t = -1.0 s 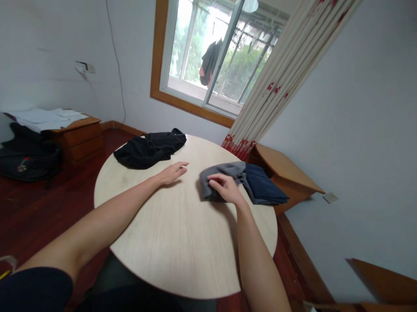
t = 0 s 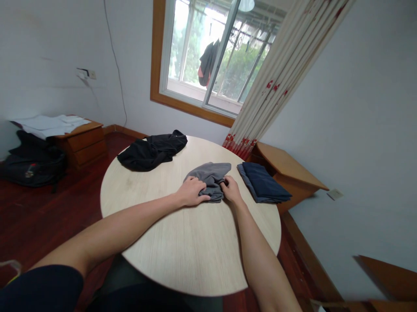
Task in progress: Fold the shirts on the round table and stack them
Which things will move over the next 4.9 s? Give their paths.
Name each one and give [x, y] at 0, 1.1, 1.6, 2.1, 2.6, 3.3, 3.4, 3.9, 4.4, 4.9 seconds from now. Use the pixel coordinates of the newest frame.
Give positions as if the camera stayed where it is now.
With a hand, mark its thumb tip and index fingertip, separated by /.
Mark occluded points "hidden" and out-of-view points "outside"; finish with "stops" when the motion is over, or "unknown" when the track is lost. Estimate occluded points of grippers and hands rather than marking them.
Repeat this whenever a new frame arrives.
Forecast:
gray shirt: [210, 179] [189, 192] [188, 194] [186, 198] [207, 191] [207, 187] [206, 186] [194, 184] [199, 184] [203, 188]
left hand: [210, 198]/[204, 193] [175, 189]/[186, 184] [190, 174]/[192, 174] [203, 178]/[206, 177] [196, 170]/[197, 170] [207, 210]/[211, 191] [207, 208]/[207, 198] [171, 144]/[168, 148] [177, 153]/[171, 143] [194, 189]/[197, 170]
right hand: [221, 182]/[221, 183] [223, 192]/[217, 176] [213, 187]/[213, 183] [200, 190]/[200, 183] unknown

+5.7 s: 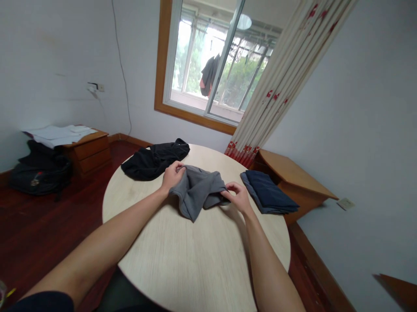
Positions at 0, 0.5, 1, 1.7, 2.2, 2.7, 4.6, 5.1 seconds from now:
gray shirt: [197, 189] [197, 194] [201, 193] [193, 200] [210, 195] [220, 196] [220, 208] [204, 194]
left hand: [185, 168]/[185, 169] [188, 171]/[188, 173] [180, 163]/[180, 164] [185, 167]/[184, 167] [190, 172]/[189, 173] [187, 191]/[195, 175] [205, 197]/[208, 181] [182, 165]/[182, 169]
right hand: [222, 191]/[224, 191] [214, 194]/[214, 182] [233, 188]/[234, 183] [204, 200]/[201, 193] [233, 185]/[232, 183] [236, 186]/[239, 181] [227, 188]/[228, 178] unknown

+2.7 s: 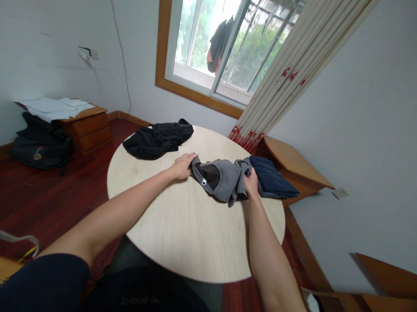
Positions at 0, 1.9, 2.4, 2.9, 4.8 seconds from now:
gray shirt: [223, 179] [224, 189] [210, 176] [210, 171] [216, 191]
left hand: [190, 172]/[199, 157] [208, 178]/[212, 163] [187, 145]/[187, 149] unknown
right hand: [240, 170]/[243, 165] [231, 171]/[232, 162] unknown

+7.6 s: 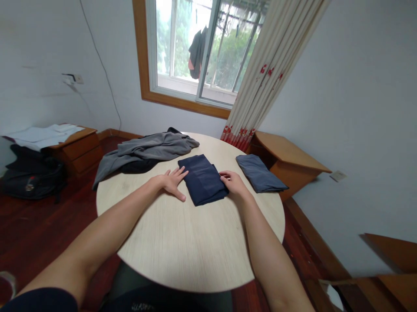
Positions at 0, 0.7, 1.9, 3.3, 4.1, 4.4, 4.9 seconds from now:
navy collared shirt: [203, 179] [195, 183] [178, 167] [174, 168] [164, 165] stops
left hand: [183, 200]/[189, 171] [206, 208]/[211, 183] [195, 202]/[201, 186] [153, 146]/[153, 142] [195, 190]/[191, 189] [195, 185]/[190, 187] [189, 186]/[195, 183]
right hand: [221, 178]/[217, 175] [211, 177]/[207, 176] [215, 184]/[213, 177] [214, 183]/[212, 177] [213, 184]/[212, 177] [203, 186]/[202, 180] [200, 190]/[196, 182]

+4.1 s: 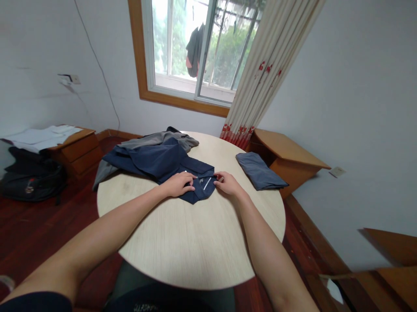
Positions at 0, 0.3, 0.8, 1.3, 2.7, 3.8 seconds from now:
navy collared shirt: [164, 165] [164, 164] [163, 164] [164, 164] [178, 166] [198, 168]
left hand: [195, 189]/[191, 188] [195, 184]/[190, 186] [189, 186]/[195, 182] [189, 184]/[197, 174] [190, 179]/[193, 170] [179, 162]/[174, 152]
right hand: [214, 183]/[212, 176] [204, 185]/[202, 179] [200, 189]/[197, 181] [195, 189]/[193, 170] [239, 160]/[235, 158] [228, 166]/[233, 159]

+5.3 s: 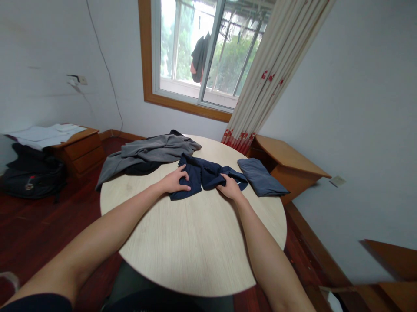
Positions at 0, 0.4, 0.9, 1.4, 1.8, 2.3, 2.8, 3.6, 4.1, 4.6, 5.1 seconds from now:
navy collared shirt: [203, 176] [203, 175] [203, 175] [204, 177] [201, 177] [198, 187] [200, 179] [159, 141] [158, 145] stops
slate blue shirt: [263, 178] [263, 178] [263, 178] [263, 178] [263, 178] [263, 178] [263, 178] [260, 174] [260, 172] [198, 178] [201, 184]
left hand: [190, 190]/[187, 182] [190, 189]/[183, 186] [188, 187]/[187, 184] [188, 181]/[191, 179] [195, 188]/[193, 164] [193, 193]/[199, 182] [188, 177]/[191, 171] [172, 155]/[173, 144] [190, 181]/[191, 179] [192, 173]/[192, 163] [200, 185]/[201, 167]
right hand: [217, 185]/[219, 175] [217, 185]/[218, 175] [217, 183]/[220, 171] [218, 185]/[217, 174] [209, 189]/[207, 189] [202, 196]/[198, 192] [221, 175]/[214, 169] [253, 180]/[262, 177] [262, 180]/[264, 176] [218, 179]/[217, 177] [208, 186]/[205, 175]

